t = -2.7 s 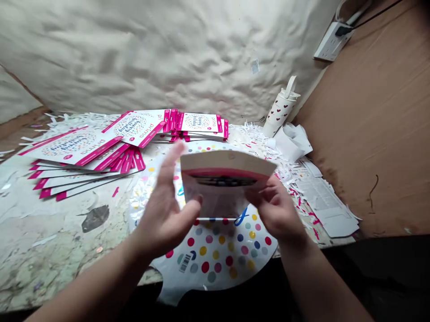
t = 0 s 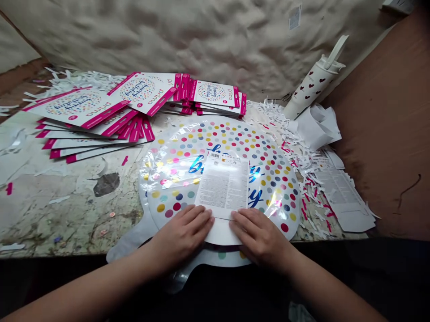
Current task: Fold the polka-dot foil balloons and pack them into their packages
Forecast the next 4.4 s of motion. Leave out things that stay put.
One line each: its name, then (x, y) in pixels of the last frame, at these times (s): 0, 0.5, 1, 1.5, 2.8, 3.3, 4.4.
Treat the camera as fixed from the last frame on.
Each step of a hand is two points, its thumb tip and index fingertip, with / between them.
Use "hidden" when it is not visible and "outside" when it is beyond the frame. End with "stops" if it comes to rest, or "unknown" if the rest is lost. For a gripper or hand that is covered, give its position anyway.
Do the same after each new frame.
white and pink balloon package: (224, 197) (225, 186) (221, 179) (231, 178) (89, 105) (94, 98) (94, 98)
left hand: (205, 231)/(217, 225) (205, 204)/(208, 203) (217, 201)/(220, 205) (216, 202)/(213, 217) (102, 133)/(110, 132) (210, 249)/(214, 253) (170, 211)/(184, 215)
right hand: (240, 239)/(229, 230) (237, 221)/(225, 207) (237, 217)/(226, 203) (229, 213)/(218, 200) (254, 258)/(239, 221) (242, 233)/(233, 215) (288, 229)/(269, 204)

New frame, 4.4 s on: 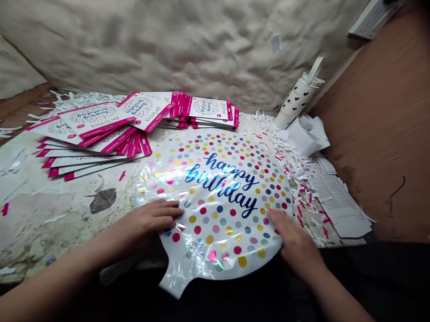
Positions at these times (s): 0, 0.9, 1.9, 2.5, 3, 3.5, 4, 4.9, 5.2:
polka-dot foil balloon: (216, 195) (216, 185) (220, 166) (213, 167) (214, 168) (203, 171) (178, 168) (228, 167) (223, 187)
left hand: (167, 225)/(181, 228) (176, 226)/(200, 218) (173, 163)/(166, 172) (191, 210)/(190, 184) (207, 204)/(201, 178) unknown
right hand: (285, 237)/(265, 213) (291, 240)/(286, 210) (279, 180)/(282, 183) (259, 160)/(271, 149) (279, 195)/(281, 181) (223, 165)/(246, 133) (184, 196)/(173, 181) (251, 183)/(239, 174) unknown

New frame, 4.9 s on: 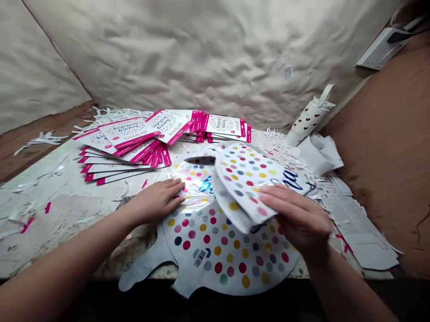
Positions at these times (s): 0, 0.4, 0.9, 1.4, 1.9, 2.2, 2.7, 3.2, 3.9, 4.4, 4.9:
polka-dot foil balloon: (252, 183) (242, 202) (233, 219) (236, 219) (228, 213) (223, 207) (223, 208) (238, 217) (242, 207) (242, 214) (245, 197)
left hand: (186, 201)/(187, 184) (186, 184)/(185, 182) (244, 210)/(255, 201) (264, 203)/(269, 189) (242, 214)/(244, 195) (194, 193)/(200, 182) (227, 254)/(225, 221) (216, 227)/(229, 211) (230, 216)/(222, 225) (223, 211)/(216, 205) (239, 192)/(235, 191)

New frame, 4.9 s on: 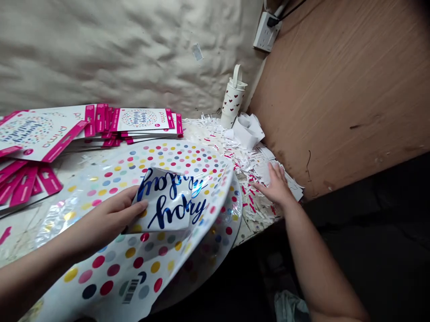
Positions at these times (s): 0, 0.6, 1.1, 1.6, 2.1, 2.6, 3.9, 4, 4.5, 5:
polka-dot foil balloon: (168, 201) (217, 270) (179, 232) (212, 193) (211, 207) (201, 208) hidden hidden hidden hidden
white and pink balloon package: (282, 181) (253, 133) (129, 248) (136, 260) (138, 262) (136, 262) (144, 223) (145, 223) (169, 245) (169, 242)
left hand: (154, 200)/(156, 199) (197, 272)/(223, 264) (156, 220)/(170, 206) (173, 228)/(177, 225) (186, 229)/(186, 224) (186, 225)/(185, 224) (122, 230)/(125, 209) (123, 230)/(127, 220) (155, 238)/(150, 268) (159, 236)/(154, 263)
right hand: (252, 185)/(267, 166) (273, 174)/(262, 154) (190, 229)/(189, 219) (215, 196)/(217, 191) (211, 208)/(212, 204) (201, 199)/(202, 190) (182, 190)/(184, 180) (183, 181)/(183, 179) (160, 232)/(159, 236) (163, 232)/(164, 240)

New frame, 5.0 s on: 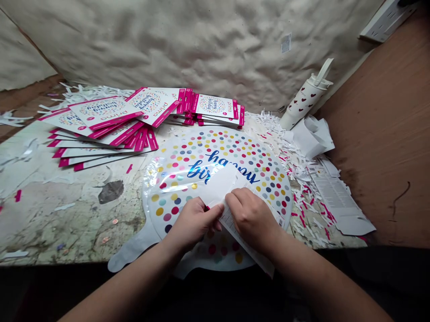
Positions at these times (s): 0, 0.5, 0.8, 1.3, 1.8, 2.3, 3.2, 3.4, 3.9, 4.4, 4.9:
white and pink balloon package: (235, 215) (237, 181) (251, 169) (220, 195) (220, 185) (211, 181) (217, 195) (231, 178) (104, 103) (100, 116) (100, 116)
left hand: (226, 206)/(220, 226) (226, 197)/(227, 210) (224, 184)/(210, 133) (192, 227)/(208, 219) (213, 208)/(206, 205) (214, 210)/(212, 222) (196, 194)/(194, 200) (198, 199)/(202, 165) (89, 135)/(97, 112) (196, 234)/(209, 231) (217, 229)/(213, 230)
right hand: (230, 204)/(226, 211) (244, 214)/(241, 183) (270, 179)/(273, 162) (243, 228)/(227, 218) (235, 211)/(237, 209) (226, 208)/(218, 195) (242, 197)/(236, 201) (274, 187)/(286, 164) (259, 183)/(260, 167) (254, 251)/(233, 243) (229, 266)/(229, 236)

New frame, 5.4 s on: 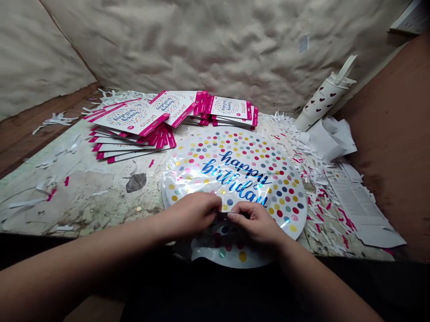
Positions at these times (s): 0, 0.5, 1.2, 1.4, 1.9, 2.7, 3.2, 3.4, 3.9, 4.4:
polka-dot foil balloon: (234, 182) (236, 181) (233, 182) (237, 180) (235, 171) (231, 192) (233, 190) (233, 191) (234, 173) (232, 175)
polka-dot foil balloon: hidden (221, 244) (231, 237) (237, 188) (232, 239) hidden hidden hidden (235, 211) (228, 215)
left hand: (212, 214)/(218, 219) (188, 214)/(204, 188) (183, 196)/(193, 199) unknown
right hand: (228, 216)/(233, 224) (236, 238)/(229, 230) (297, 204)/(289, 206) (304, 198)/(290, 197) (238, 205)/(237, 199) (296, 234)/(282, 214) (308, 239)/(287, 219) (307, 227)/(291, 213) (295, 196)/(304, 204) (295, 193)/(303, 203)

